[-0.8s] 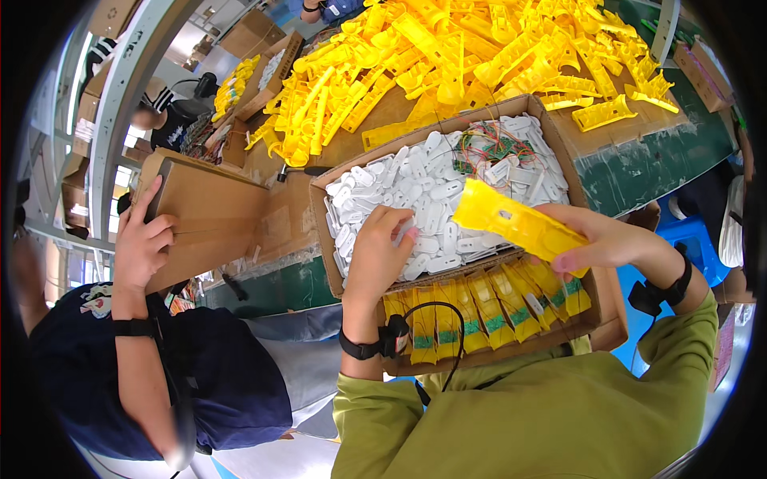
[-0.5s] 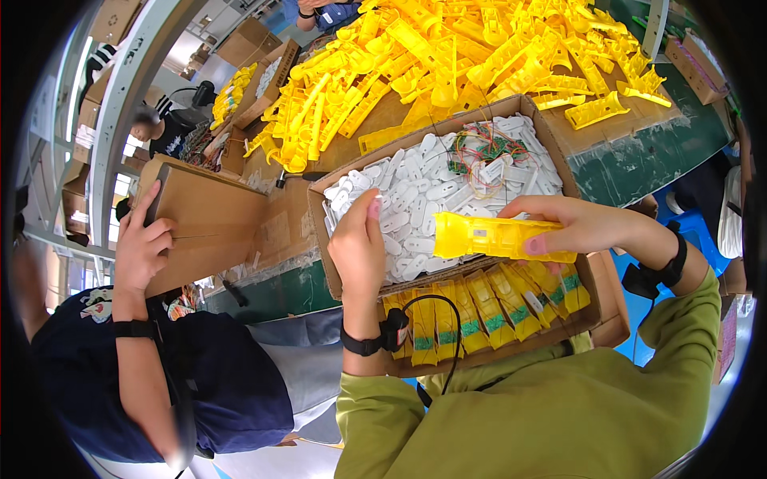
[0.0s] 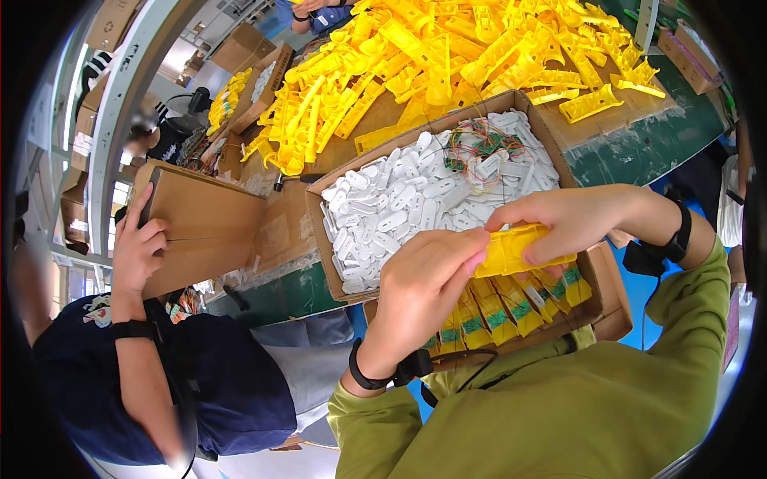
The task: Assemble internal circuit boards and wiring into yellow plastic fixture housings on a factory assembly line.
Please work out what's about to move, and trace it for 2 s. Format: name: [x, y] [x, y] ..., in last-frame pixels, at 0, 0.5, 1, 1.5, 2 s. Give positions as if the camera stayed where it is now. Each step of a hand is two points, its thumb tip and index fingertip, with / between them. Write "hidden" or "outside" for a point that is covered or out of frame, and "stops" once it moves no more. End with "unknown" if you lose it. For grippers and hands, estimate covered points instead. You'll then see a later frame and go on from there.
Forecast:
yellow plastic housing: [506, 251] [500, 262] [500, 286] [507, 294] [490, 284]
small white plastic switch piece: hidden hidden [478, 285] [464, 310] [450, 304]
left hand: [471, 252]/[475, 235] [470, 257]/[473, 242] [475, 291]/[482, 268] [488, 331]/[482, 298] [475, 319]/[468, 290]
right hand: [527, 262]/[492, 249] [523, 267]/[486, 260] [525, 285]/[477, 237] [503, 200]/[494, 196] [470, 151]/[449, 133]

